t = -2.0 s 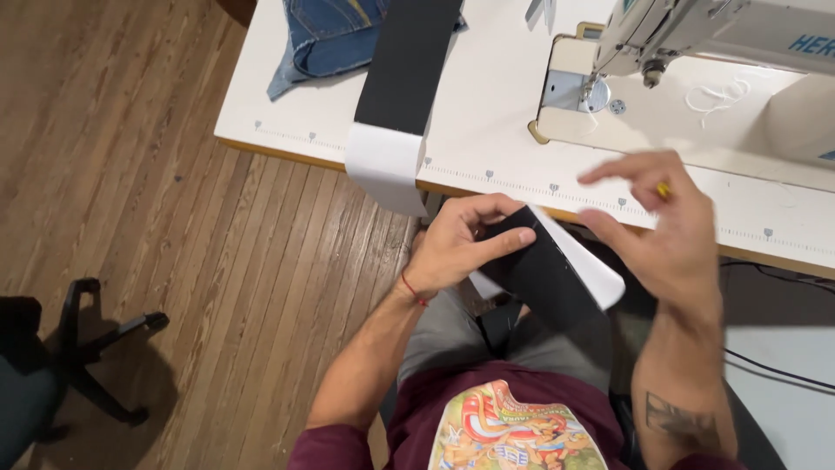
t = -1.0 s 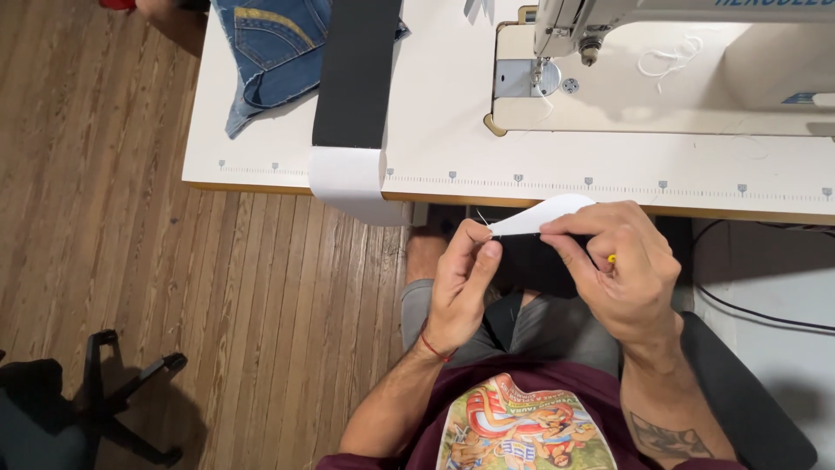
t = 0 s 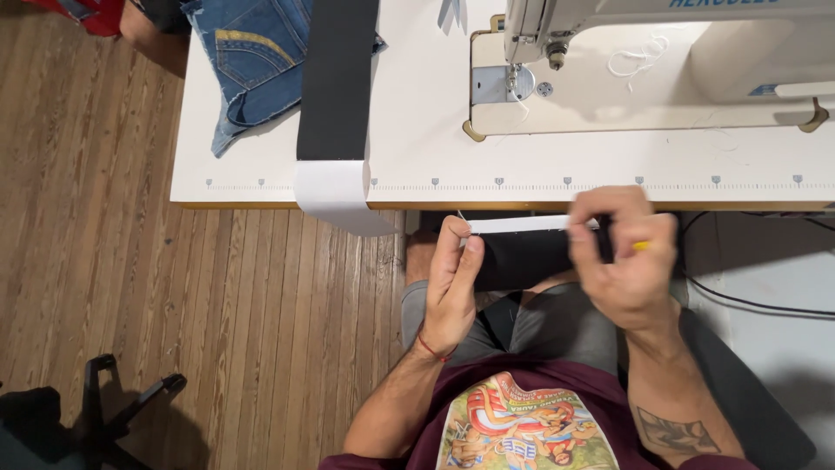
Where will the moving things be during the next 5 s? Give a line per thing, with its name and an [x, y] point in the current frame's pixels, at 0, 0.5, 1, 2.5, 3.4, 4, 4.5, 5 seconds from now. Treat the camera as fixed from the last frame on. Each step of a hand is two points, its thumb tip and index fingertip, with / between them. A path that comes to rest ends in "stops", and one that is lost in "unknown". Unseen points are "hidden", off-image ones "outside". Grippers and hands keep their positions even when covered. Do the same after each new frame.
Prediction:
black fabric strip with white ends: [522, 255] [518, 254] [512, 254] [525, 253] [511, 246] [458, 221] [313, 236] [422, 290]
yellow-handled seam ripper: [641, 245] [680, 237] [652, 259] [643, 232] [692, 85] [639, 160] [588, 231] [644, 198]
left hand: [472, 241]/[473, 244] [464, 247]/[464, 246] [460, 244]/[459, 245] [459, 235]/[467, 240] [453, 237]/[455, 243] [404, 204]/[395, 200] [112, 210]/[102, 211] [242, 271]/[232, 263]
right hand: [577, 224]/[624, 250] [580, 237]/[659, 241] [574, 233]/[635, 262] [567, 200]/[627, 240] [660, 94]/[674, 103] [491, 280]/[523, 242] [538, 296]/[581, 257] [575, 272]/[633, 229]

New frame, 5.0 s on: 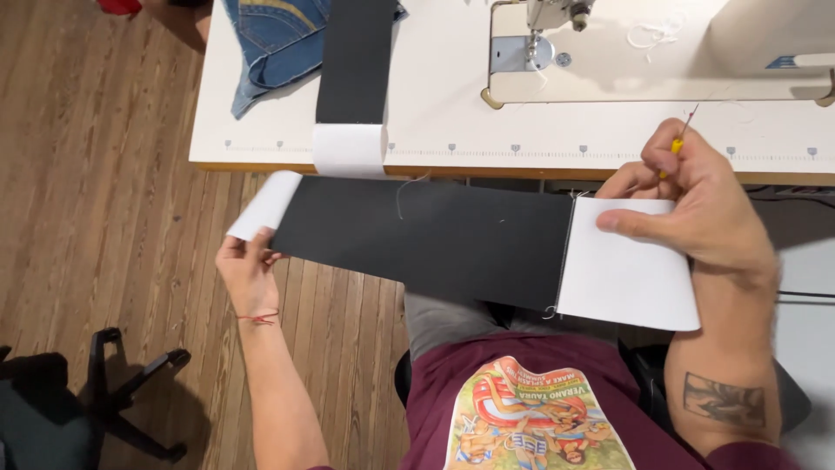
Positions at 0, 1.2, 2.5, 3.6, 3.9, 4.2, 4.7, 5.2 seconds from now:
black fabric strip with white ends: [444, 245] [559, 327] [461, 248] [467, 270] [462, 271] [477, 270] [518, 281] [525, 263]
yellow-handled seam ripper: [676, 145] [763, 304] [576, 180] [578, 197] [577, 194] [578, 185] [609, 255] [563, 283]
left hand: [263, 228]/[253, 220] [581, 183]/[563, 194] [472, 239]/[460, 225] [482, 238]/[477, 231] [480, 241]/[473, 234] [498, 256]/[489, 258] [503, 260]/[489, 265] [530, 251]/[529, 248]
right hand: [601, 222]/[663, 177] [714, 372]/[762, 318] [523, 223]/[553, 201] [493, 224]/[558, 215] [492, 225]/[559, 212] [499, 239]/[559, 206] [601, 260]/[574, 267] [552, 279]/[597, 306]

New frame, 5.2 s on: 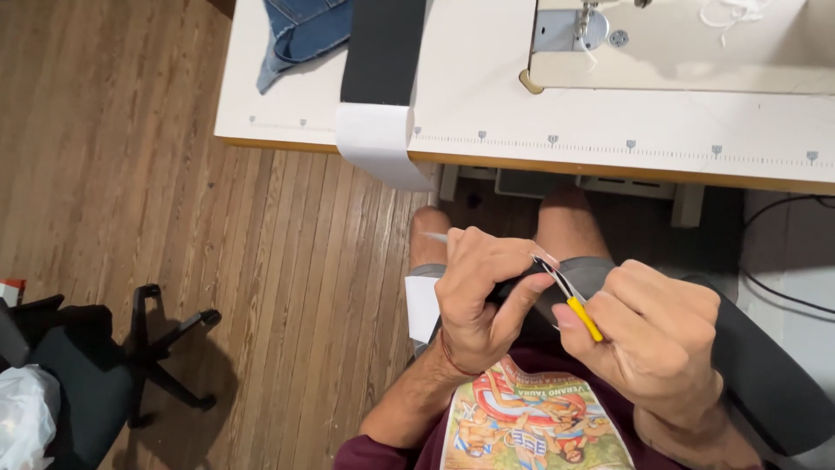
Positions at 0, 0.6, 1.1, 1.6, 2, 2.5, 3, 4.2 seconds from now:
black fabric strip with white ends: [538, 285] [551, 264] [538, 261] [541, 259] [540, 268] [568, 272] [526, 284] [512, 302]
yellow-handled seam ripper: [578, 309] [585, 289] [587, 274] [591, 286] [588, 279] [640, 247] [598, 260] [567, 271]
left hand: [544, 272]/[544, 268] [559, 257]/[548, 256] [570, 251]/[565, 245] [573, 249]/[569, 249] [579, 255]/[570, 254] [580, 259]/[578, 254] [562, 282]/[569, 271] [545, 308]/[535, 302]
right hand: [565, 306]/[614, 337] [575, 279]/[621, 309] [580, 285]/[590, 287] [576, 287]/[586, 287] [581, 288]/[584, 289] [642, 256]/[612, 256] [581, 277]/[583, 268] [561, 272]/[556, 281]

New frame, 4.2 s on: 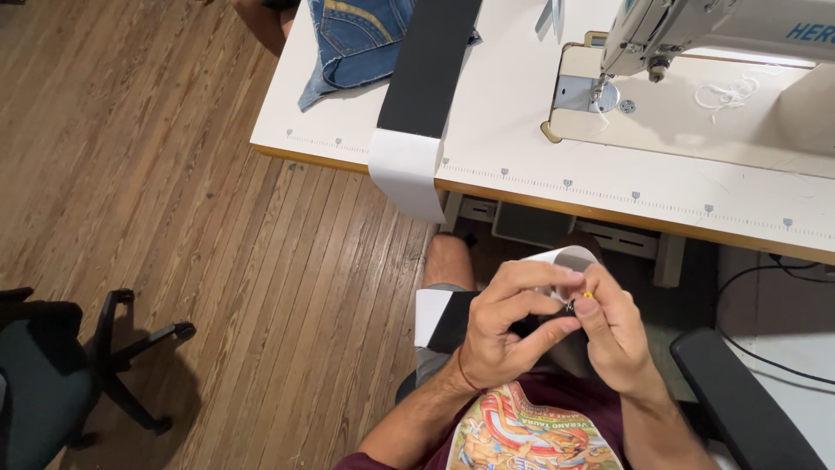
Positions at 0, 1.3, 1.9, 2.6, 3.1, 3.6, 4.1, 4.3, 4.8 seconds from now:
black fabric strip with white ends: [538, 319] [568, 308] [573, 304] [574, 301] [571, 291] [571, 285] [581, 296] [580, 288] [573, 286]
yellow-handled seam ripper: [587, 296] [621, 328] [613, 316] [606, 315] [615, 317] [618, 314] [612, 310] [644, 296] [695, 289]
left hand: [576, 321]/[567, 315] [593, 315]/[568, 304] [599, 316]/[577, 306] [602, 314]/[578, 307] [581, 291]/[560, 285] [584, 291]/[562, 282] [604, 309]/[584, 299] [597, 299]/[575, 291] [600, 305]/[577, 284]
right hand: [584, 295]/[574, 306] [621, 328]/[629, 348] [616, 324]/[619, 335] [619, 325]/[614, 333] [626, 315]/[620, 337] [626, 320]/[618, 332] [620, 321]/[619, 333] [653, 304]/[629, 309] [602, 291]/[676, 299]

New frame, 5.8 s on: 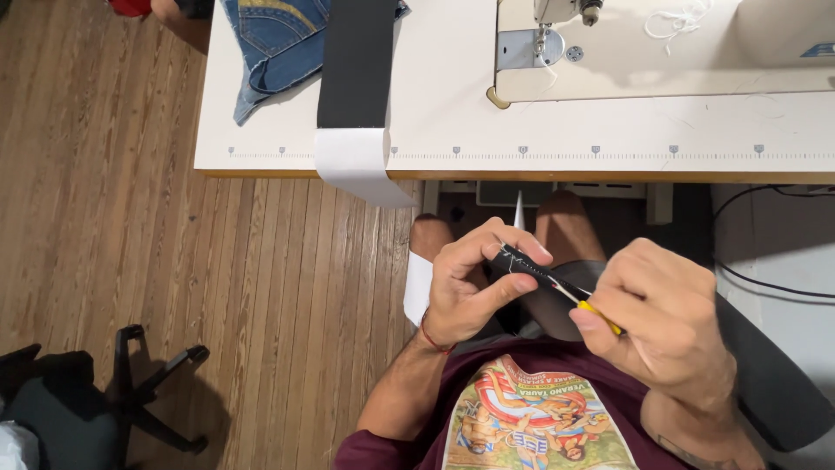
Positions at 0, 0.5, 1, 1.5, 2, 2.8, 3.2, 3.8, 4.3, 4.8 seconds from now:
black fabric strip with white ends: [538, 287] [544, 293] [541, 287] [541, 268] [534, 266] [547, 282] [546, 276] [550, 272] [546, 264] [538, 256]
yellow-handled seam ripper: [587, 308] [582, 302] [571, 287] [662, 265] [675, 237] [627, 285] [593, 295] [585, 276] [655, 263] [619, 250]
left hand: [534, 278]/[518, 282] [542, 287]/[514, 291] [562, 295]/[532, 297] [562, 275]/[532, 272] [565, 273]/[550, 258] [552, 267]/[543, 246] [563, 271]/[553, 246] [570, 269]/[559, 252] [563, 266]/[552, 248] [550, 241]/[518, 236]
right hand: [580, 309]/[602, 314] [581, 305]/[607, 318] [580, 296]/[579, 297] [570, 263]/[644, 283] [578, 249]/[640, 251] [636, 279]/[623, 287] [593, 289]/[626, 312] [594, 284]/[596, 294] [606, 266]/[638, 276] [566, 234]/[612, 254]

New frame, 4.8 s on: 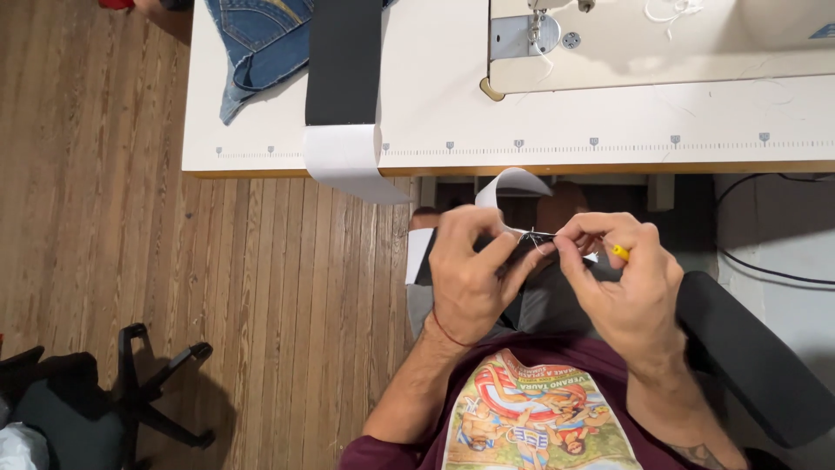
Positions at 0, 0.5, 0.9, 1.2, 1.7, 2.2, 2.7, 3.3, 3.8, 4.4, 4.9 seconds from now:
black fabric strip with white ends: [535, 258] [534, 278] [548, 271] [535, 271] [533, 271] [545, 267] [542, 265] [537, 260] [537, 260] [537, 288] [543, 290]
yellow-handled seam ripper: [620, 252] [656, 211] [623, 178] [631, 249] [596, 325] [604, 283] [591, 271] [595, 273] [664, 230] [605, 306] [594, 312]
left hand: [547, 244]/[514, 239] [553, 253]/[536, 252] [552, 259]/[536, 244] [541, 251]/[535, 239] [538, 239]/[529, 232] [546, 242]/[540, 229] [548, 241]/[542, 229] [545, 242]/[539, 235] [561, 265]/[558, 247] [550, 294]/[553, 275] [555, 294]/[559, 275]
right hand: [564, 235]/[612, 256] [569, 239]/[626, 235] [565, 238]/[609, 214] [621, 248]/[608, 248] [595, 330]/[573, 304] [604, 281]/[604, 309] [589, 271]/[597, 277] [597, 276]/[600, 282] [580, 262]/[639, 248] [615, 315]/[609, 312] [596, 316]/[614, 315]

